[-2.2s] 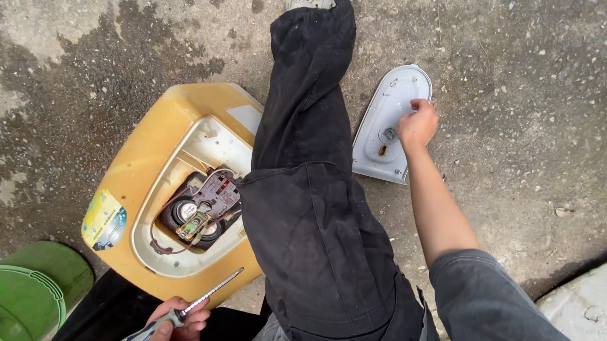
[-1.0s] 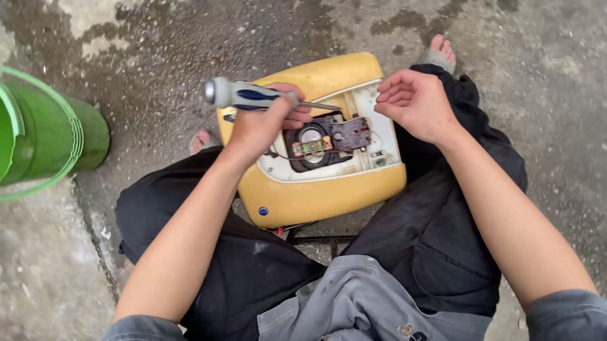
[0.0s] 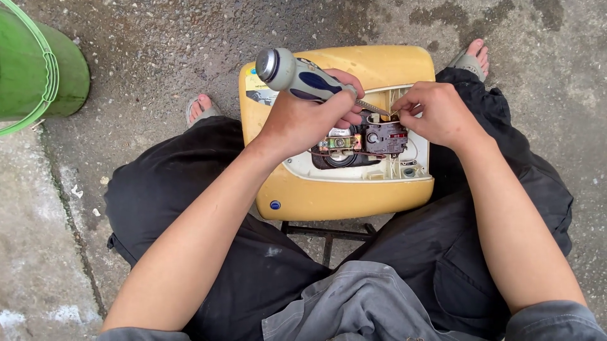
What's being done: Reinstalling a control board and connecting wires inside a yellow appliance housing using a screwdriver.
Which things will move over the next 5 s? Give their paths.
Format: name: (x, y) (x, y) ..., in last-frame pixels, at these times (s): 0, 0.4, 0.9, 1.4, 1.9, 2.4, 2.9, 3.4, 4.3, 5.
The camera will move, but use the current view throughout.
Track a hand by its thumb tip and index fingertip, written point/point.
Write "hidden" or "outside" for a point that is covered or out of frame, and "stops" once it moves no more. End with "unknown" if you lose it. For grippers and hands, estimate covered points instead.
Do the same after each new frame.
grey and blue screwdriver: (321, 85) (325, 85) (327, 84) (355, 95) (408, 97) (414, 91) (416, 95) (431, 100) (452, 102) (460, 104)
left hand: (350, 99)/(362, 92) (355, 102)/(364, 95) (359, 96)/(368, 99) (381, 110)/(386, 110) (412, 114)/(392, 115) (415, 111)/(397, 108) (411, 116)/(402, 112) (416, 119)/(414, 113) (458, 129)/(439, 96) (477, 122)/(460, 100)
right hand: (402, 112)/(395, 106) (408, 116)/(404, 106) (412, 118)/(399, 121) (410, 117)/(400, 118) (426, 122)/(433, 125) (428, 121)/(435, 123) (424, 119)/(427, 119) (417, 115)/(415, 114) (470, 103)/(469, 78) (452, 87)/(492, 86)

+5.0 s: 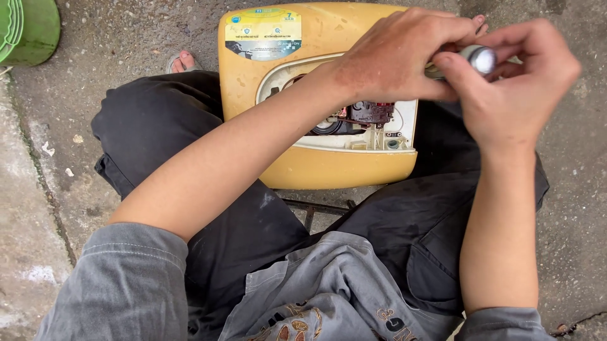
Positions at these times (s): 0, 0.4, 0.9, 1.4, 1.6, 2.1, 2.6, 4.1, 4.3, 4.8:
left hand: (463, 84)/(448, 58) (467, 87)/(465, 63) (463, 83)/(473, 52) (459, 85)/(460, 56) (449, 83)/(465, 67) (440, 88)/(454, 76) (444, 94)/(487, 60) (429, 83)/(467, 66) (435, 101)/(458, 70) (437, 100)/(437, 70)
right hand: (442, 46)/(483, 46) (443, 53)/(499, 53) (445, 51)/(478, 41) (455, 64)/(488, 51) (474, 71)/(490, 33) (469, 70)/(473, 45) (452, 62)/(484, 37) (461, 69)/(478, 39) (455, 56)/(490, 46) (453, 58)/(489, 53)

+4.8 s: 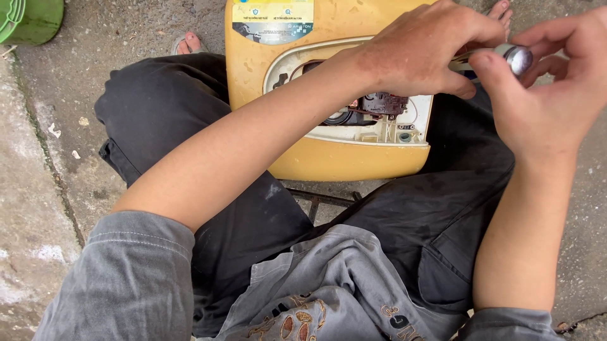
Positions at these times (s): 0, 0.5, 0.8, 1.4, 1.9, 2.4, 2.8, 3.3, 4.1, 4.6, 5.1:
left hand: (460, 91)/(463, 58) (452, 88)/(492, 71) (474, 89)/(470, 72) (468, 74)/(460, 62) (491, 98)/(456, 53) (448, 80)/(453, 69) (456, 66)/(445, 55) (463, 67)/(443, 54) (482, 94)/(509, 19) (469, 90)/(489, 52) (482, 72)/(469, 50)
right hand: (482, 46)/(523, 41) (487, 83)/(492, 44) (464, 56)/(528, 49) (467, 69)/(495, 8) (459, 71)/(491, 15) (472, 73)/(488, 34) (456, 54)/(501, 14) (473, 49)/(506, 9) (483, 33)/(503, 21) (474, 49)/(496, 46) (472, 31)/(502, 29)

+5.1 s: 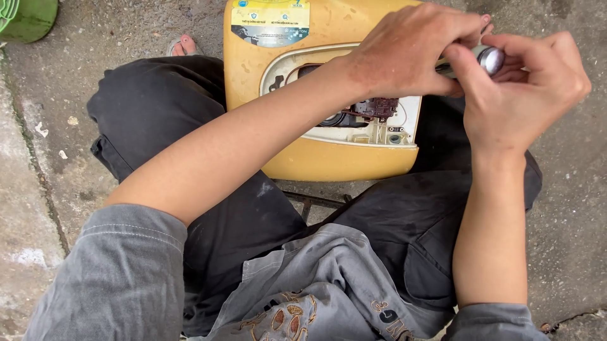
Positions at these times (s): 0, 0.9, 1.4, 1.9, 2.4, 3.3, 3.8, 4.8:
grey and blue screwdriver: (455, 64) (451, 67) (446, 65) (445, 55) (433, 72) (441, 67) stops
left hand: (466, 75)/(455, 55) (447, 83)/(430, 70) (443, 92)/(443, 68) (452, 68)/(446, 35) (434, 87)/(434, 76) (446, 85)/(460, 77) (437, 89)/(416, 63) (434, 83)/(431, 70)
right hand: (457, 38)/(484, 36) (445, 70)/(474, 43) (441, 61)/(481, 41) (442, 66)/(465, 33) (444, 77)/(451, 51) (447, 68)/(464, 43) (442, 77)/(458, 39) (448, 77)/(455, 43)

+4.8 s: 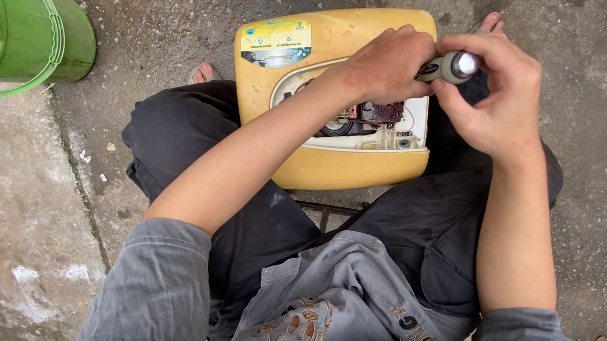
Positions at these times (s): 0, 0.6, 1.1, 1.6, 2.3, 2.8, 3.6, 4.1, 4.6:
grey and blue screwdriver: (433, 69) (424, 26) (239, 61) (168, 106) (217, 78) (239, 77) (297, 79) (301, 82) (277, 56)
left hand: (433, 85)/(430, 72) (428, 46)/(428, 30) (268, 63)/(271, 58) (195, 103)/(199, 98) (238, 84)/(242, 79) (255, 85)/(259, 84) (302, 96)/(288, 100) (304, 99)/(293, 102) (285, 71)/(263, 74)
right hand: (441, 79)/(443, 46) (444, 58)/(442, 26) (382, 128)/(389, 84) (330, 137)/(312, 104) (351, 131)/(330, 101) (354, 120)/(336, 100) (358, 115)/(345, 101) (358, 117)/(348, 110) (289, 134)/(307, 101)

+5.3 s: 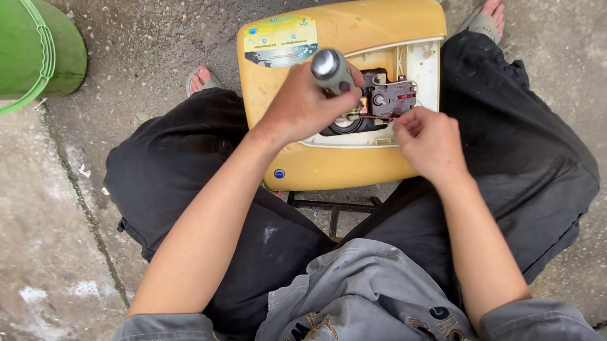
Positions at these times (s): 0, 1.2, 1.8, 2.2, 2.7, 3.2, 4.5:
grey and blue screwdriver: (340, 82) (351, 102) (293, 75) (326, 87) (378, 108) (398, 155) (381, 168)
left hand: (355, 94)/(360, 90) (365, 113)/(370, 111) (308, 81)/(300, 93) (341, 100)/(346, 101) (382, 121)/(380, 104) (399, 152)/(390, 144) (396, 180)/(401, 161)
right hand: (400, 129)/(397, 131) (370, 123)/(364, 81) (302, 138)/(320, 100) (363, 122)/(346, 83) (389, 113)/(363, 88) (425, 130)/(410, 168) (391, 176)/(380, 208)

